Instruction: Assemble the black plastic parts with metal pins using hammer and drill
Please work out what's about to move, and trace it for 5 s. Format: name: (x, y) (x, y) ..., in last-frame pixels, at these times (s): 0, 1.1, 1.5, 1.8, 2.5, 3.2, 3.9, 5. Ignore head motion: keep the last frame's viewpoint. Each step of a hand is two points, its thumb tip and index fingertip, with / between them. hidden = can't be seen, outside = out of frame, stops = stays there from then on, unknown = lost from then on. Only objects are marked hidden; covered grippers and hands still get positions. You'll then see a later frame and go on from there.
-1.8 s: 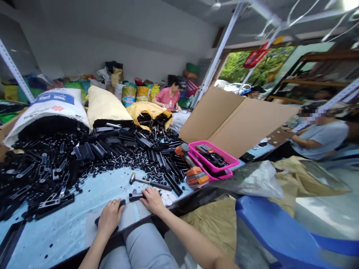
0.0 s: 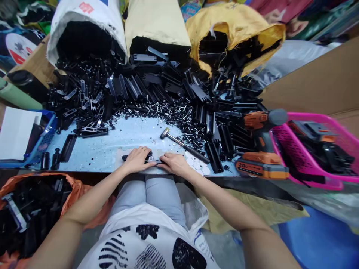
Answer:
black plastic hinged bracket: (137, 156) (134, 159) (144, 157) stops
black forked plastic plate: (163, 162) (152, 162) (160, 161) (164, 163) (164, 163) (164, 163) (165, 162) (173, 163)
small metal pin: hidden hidden hidden hidden (174, 113) (155, 156) hidden hidden
left hand: (154, 163)/(151, 153) (152, 166)/(148, 156) (152, 127)/(152, 123) (149, 117)/(150, 116) (121, 154)/(124, 154) (132, 155)/(133, 154) (157, 167)/(154, 155) (137, 167)/(135, 170)
right hand: (158, 166)/(163, 161) (155, 162)/(160, 158) (163, 165)/(165, 158) (176, 126)/(177, 122) (174, 113)/(177, 112) (154, 156)/(159, 159) (161, 166)/(157, 156) (133, 165)/(127, 156)

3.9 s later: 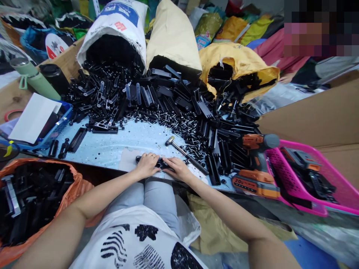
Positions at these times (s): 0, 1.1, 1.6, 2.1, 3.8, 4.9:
black plastic hinged bracket: (150, 161) (149, 160) (149, 161) (150, 161) (161, 209) (145, 127)
black forked plastic plate: (170, 166) (177, 168) (177, 168) (177, 168) (179, 216) hidden
left hand: (161, 170)/(159, 158) (142, 167)/(139, 170) (159, 159)/(160, 153) (157, 163)/(160, 156) (157, 227)/(164, 194) unknown
right hand: (165, 169)/(162, 159) (140, 164)/(135, 154) (144, 171)/(145, 167) (150, 171)/(154, 165) (135, 187)/(134, 177) (151, 133)/(148, 126)

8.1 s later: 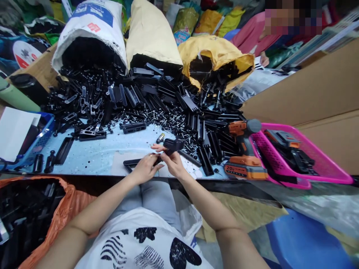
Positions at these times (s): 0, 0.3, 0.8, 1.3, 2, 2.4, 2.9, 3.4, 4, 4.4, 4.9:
black plastic hinged bracket: (137, 162) (138, 161) (136, 163) (144, 162) (144, 162) (143, 162) (144, 164) (144, 162) (144, 164) (143, 165) (149, 208)
black forked plastic plate: (172, 146) (157, 171) (158, 167) (161, 169) (164, 169) (164, 169) (164, 169) (164, 169) (161, 167) (161, 167) (168, 214)
small metal pin: hidden hidden hidden hidden (169, 126) (161, 146) (157, 155) (156, 161) hidden hidden hidden
left hand: (157, 162)/(159, 154) (148, 163)/(150, 159) (152, 172)/(150, 161) (158, 128)/(160, 125) (129, 153)/(128, 150) (129, 161)/(131, 155) (128, 162)/(133, 157) (130, 163)/(134, 157) (154, 172)/(153, 162) (152, 173)/(151, 161) (138, 197)/(148, 199)
right hand: (166, 155)/(160, 150) (160, 173)/(163, 169) (158, 169)/(159, 166) (162, 172)/(162, 166) (169, 128)/(168, 126) (163, 147)/(161, 145) (160, 156)/(158, 154) (158, 161)/(156, 163) (159, 173)/(154, 163) (160, 170)/(160, 162) (171, 204)/(165, 201)

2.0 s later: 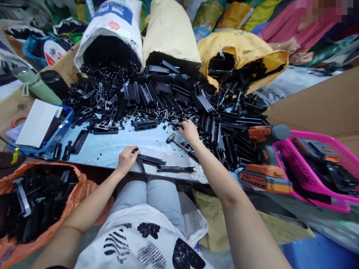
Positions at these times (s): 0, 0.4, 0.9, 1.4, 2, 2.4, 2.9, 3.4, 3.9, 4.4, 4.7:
black plastic hinged bracket: (152, 160) (152, 160) (152, 162) (152, 160) (152, 162) (151, 163) (156, 205) (145, 143) (138, 132) stops
black forked plastic plate: (176, 169) (176, 169) (176, 169) (176, 169) (170, 167) (170, 167) (175, 213) hidden hidden hidden hidden
black plastic hinged bracket: hidden hidden hidden hidden hidden hidden hidden hidden (167, 143) (166, 153) (164, 153)
black slotted plastic link: hidden hidden hidden hidden hidden hidden hidden hidden hidden (104, 124) (139, 153)
small metal pin: (181, 126) (171, 146) (166, 155) (164, 160) hidden hidden hidden hidden hidden hidden hidden
left hand: (139, 150)/(138, 146) (139, 157)/(141, 152) (137, 158)/(143, 154) (139, 160)/(144, 154) (162, 171)/(161, 161) (160, 172)/(160, 160) (146, 192)/(155, 196) (154, 149)/(154, 139) (100, 117)/(96, 116) (107, 123)/(105, 124) (138, 160)/(136, 156)
right hand: (181, 128)/(180, 126) (173, 147)/(171, 144) (169, 156)/(167, 154) (167, 160)/(165, 163) (167, 172)/(163, 162) (168, 170)/(168, 161) (179, 204)/(172, 200) (174, 114)/(178, 107) (168, 143)/(164, 141) (161, 149)/(160, 145) (163, 153)/(162, 148)

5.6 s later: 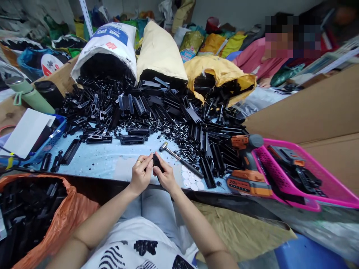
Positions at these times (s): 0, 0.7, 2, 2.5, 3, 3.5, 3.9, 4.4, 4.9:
black plastic hinged bracket: (157, 162) (148, 170) (147, 167) (146, 167) (141, 169) (138, 169) (149, 170) stops
black slotted plastic link: (150, 161) hidden hidden hidden hidden hidden (139, 177) stops
black forked plastic plate: hidden hidden (210, 103) (206, 120) (167, 180) (167, 175) (166, 178) (168, 180) (168, 180)
small metal pin: hidden hidden hidden hidden hidden hidden hidden (174, 149) (164, 165)
left hand: (150, 161)/(154, 153) (144, 170)/(154, 166) (142, 175)/(146, 165) (146, 168)/(149, 164) (158, 179)/(154, 167) (154, 179)/(152, 168) (163, 151)/(164, 146) (142, 149)/(144, 150) (130, 164)/(134, 168)
right hand: (154, 166)/(155, 151) (207, 122)/(210, 119) (203, 111)/(211, 111) (206, 130)/(212, 124) (160, 181)/(165, 178) (159, 176)/(164, 174) (166, 181)/(168, 176) (174, 150)/(175, 151) (168, 161)/(166, 161)

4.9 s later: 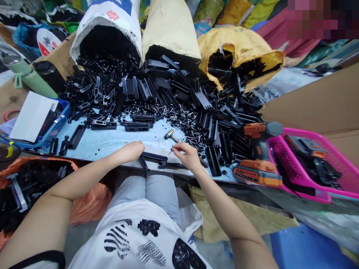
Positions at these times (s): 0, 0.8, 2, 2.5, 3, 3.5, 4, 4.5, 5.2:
black plastic hinged bracket: (154, 158) (154, 157) (153, 158) (152, 158) (152, 159) (152, 162) (155, 166) (160, 194) (135, 135)
black forked plastic plate: (174, 166) (174, 166) (170, 166) (170, 166) (179, 170) (179, 170) (174, 172) (174, 200) hidden
left hand: (136, 151)/(139, 155) (143, 154)/(146, 152) (166, 171)/(164, 158) (163, 169)/(163, 159) unknown
right hand: (174, 148)/(172, 149) (170, 160)/(166, 157) (169, 169)/(165, 160) (169, 170)/(165, 160) (141, 159)/(136, 152) (148, 166)/(150, 158) (175, 174)/(183, 172) (146, 173)/(140, 161) (149, 113)/(146, 107)

